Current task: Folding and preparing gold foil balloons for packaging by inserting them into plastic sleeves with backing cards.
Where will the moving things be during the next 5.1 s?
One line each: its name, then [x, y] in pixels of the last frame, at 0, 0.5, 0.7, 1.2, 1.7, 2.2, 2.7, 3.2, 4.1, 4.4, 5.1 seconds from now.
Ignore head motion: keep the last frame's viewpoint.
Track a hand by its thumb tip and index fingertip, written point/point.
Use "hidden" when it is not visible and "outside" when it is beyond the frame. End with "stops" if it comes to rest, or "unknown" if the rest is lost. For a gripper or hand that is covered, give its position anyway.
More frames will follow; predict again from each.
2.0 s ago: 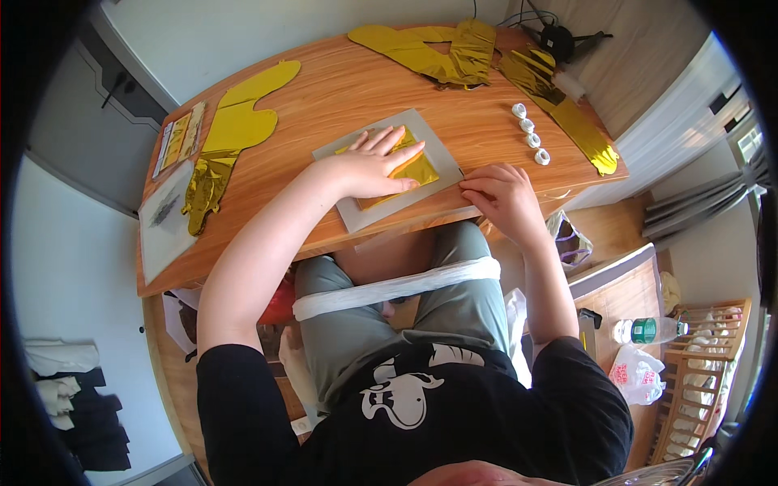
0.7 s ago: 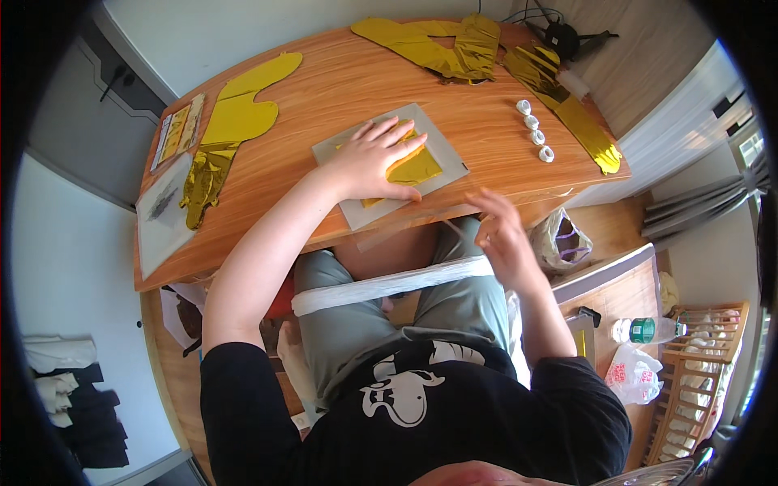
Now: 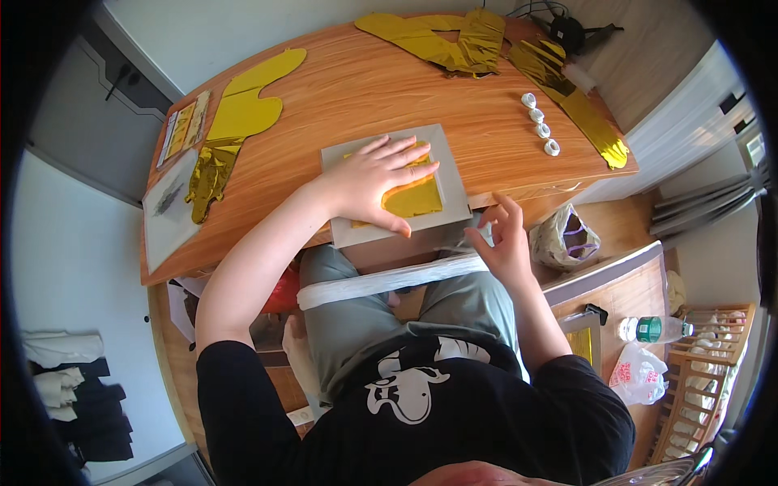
gold balloon packet with backing card: [396, 186] [398, 186] [398, 192] [384, 216] [381, 211] [380, 214] [383, 218] [344, 249] [622, 299] [615, 334] [566, 354]
left hand: [406, 237]/[435, 164] [365, 260]/[392, 188] [360, 275]/[362, 227] [348, 286]/[340, 273] [338, 270]/[336, 258] [325, 267]/[320, 254] [315, 262]/[314, 245] [353, 279]/[368, 268] [433, 304]/[444, 293] [418, 295]/[427, 299] [425, 302]/[433, 304]
right hand: [467, 232]/[480, 212] [452, 234]/[451, 217] [455, 240]/[454, 226] [452, 261]/[452, 252] [442, 246]/[456, 250] [448, 243]/[455, 244] [453, 246]/[450, 245] [429, 293]/[427, 290] [635, 313]/[637, 307] [633, 342]/[635, 338] [596, 345]/[590, 348]

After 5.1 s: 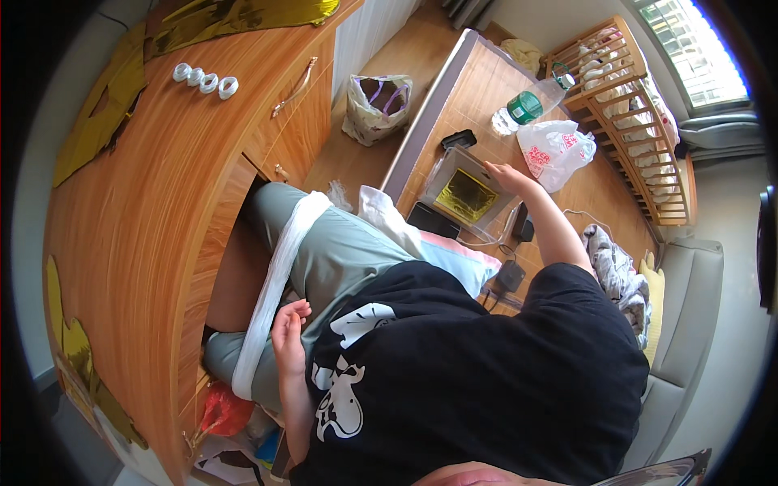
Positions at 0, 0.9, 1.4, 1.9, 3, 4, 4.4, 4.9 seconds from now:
thin clear adhesive backing strip: hidden [244, 390] [227, 399] [218, 399] hidden hidden hidden hidden
left hand: [293, 312]/[303, 302] [251, 389]/[249, 384] [223, 416]/[219, 412] [231, 406]/[234, 409] [244, 397]/[226, 401] [111, 248]/[106, 243] [133, 148]/[109, 151] [132, 144]/[102, 145]
right hand: [484, 164]/[484, 169] [234, 400]/[235, 402] [226, 390]/[224, 386] [214, 397]/[212, 396] [235, 322]/[227, 306] [123, 125]/[121, 115] [132, 121]/[133, 115] [125, 116]/[125, 110]

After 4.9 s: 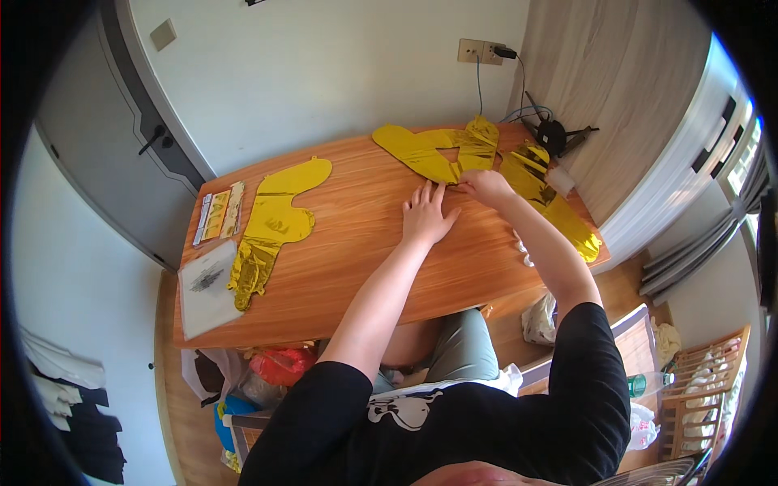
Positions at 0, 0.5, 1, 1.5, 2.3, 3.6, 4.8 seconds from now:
gold foil letter A balloon: [442, 158] [446, 162] [505, 62] [495, 260] [371, 251] [446, 257] [446, 257]
gold foil letter F balloon: [272, 224] [272, 224] [272, 224] [272, 224] [272, 224] [276, 219] [363, 125]
left hand: [457, 211]/[439, 182] [462, 213]/[446, 192] [463, 211]/[445, 190] [436, 251]/[403, 212] [318, 270]/[316, 275] [255, 303]/[239, 297] [256, 298]/[240, 294]
right hand: [464, 188]/[465, 183] [471, 122]/[473, 121] [545, 15]/[548, 14] [545, 327]/[556, 312] [405, 240]/[402, 216] [247, 298]/[250, 287] [376, 152]/[358, 154]

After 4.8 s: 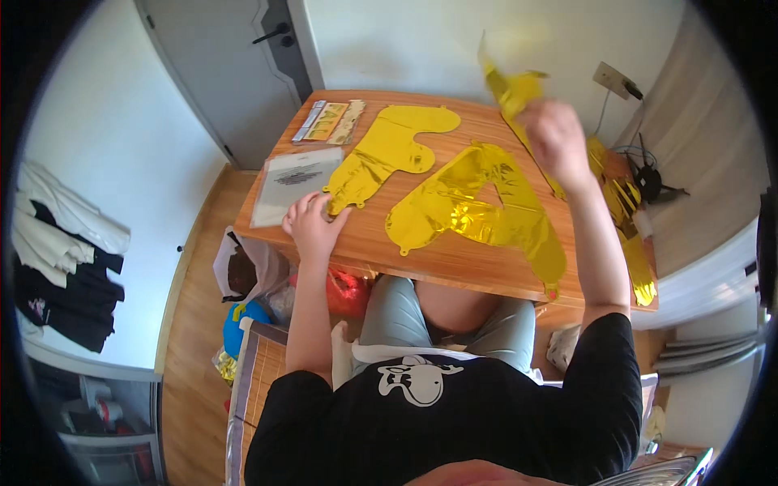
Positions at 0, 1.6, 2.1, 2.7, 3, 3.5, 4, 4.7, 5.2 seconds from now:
gold foil letter F balloon: [517, 97] [487, 203] [482, 193] stops
gold foil letter L balloon: [626, 231] [626, 231] [632, 240] [640, 242] [637, 236] stops
left hand: [347, 211]/[332, 201] [406, 239]/[404, 226] [458, 233]/[461, 227] [627, 292]/[632, 285] [630, 294]/[632, 286] [634, 298]/[632, 292] [641, 278]/[639, 275] [641, 277]/[641, 273] [637, 277]/[637, 269]
right hand: [536, 124]/[525, 118] [492, 263]/[495, 242] [643, 290]/[647, 284] [643, 275]/[644, 276] [645, 270]/[643, 273] [648, 269]/[643, 272] [651, 279]/[646, 272] stops

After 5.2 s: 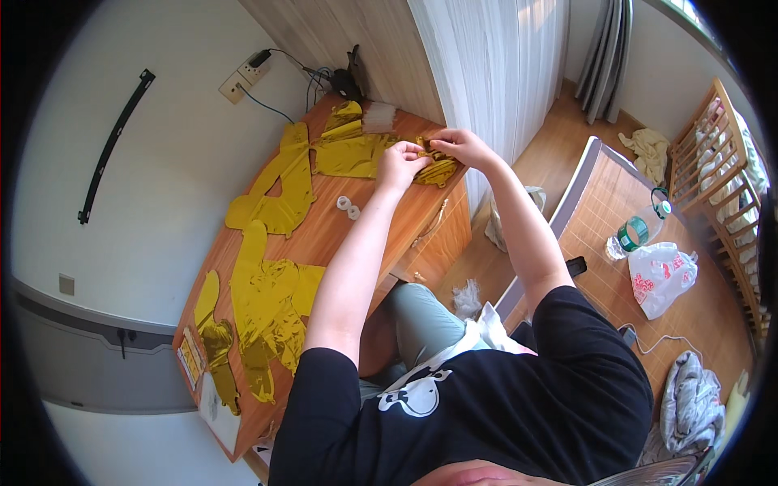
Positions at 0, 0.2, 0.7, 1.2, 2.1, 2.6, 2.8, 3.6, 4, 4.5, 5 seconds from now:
gold foil letter L balloon: [362, 156] [363, 154] [363, 154] [361, 157] [202, 51] [244, 393] [284, 401] [265, 311] [270, 321] [277, 320] [270, 318]
left hand: [428, 158]/[421, 152] [428, 156]/[419, 150] [425, 152]/[419, 148] [430, 173]/[420, 157] [393, 141]/[370, 135] [270, 390]/[296, 298] [298, 412]/[325, 338] [242, 306]/[226, 294] [273, 314]/[249, 298] [282, 302]/[257, 282] [271, 316]/[247, 295]
right hand: [433, 144]/[430, 143] [435, 145]/[427, 139] [435, 145]/[431, 140] [425, 141]/[423, 134] outside [410, 363]/[375, 359] [348, 286]/[321, 310] [252, 238]/[254, 235] [291, 267]/[286, 258] [302, 275]/[291, 266] [300, 274]/[287, 266]

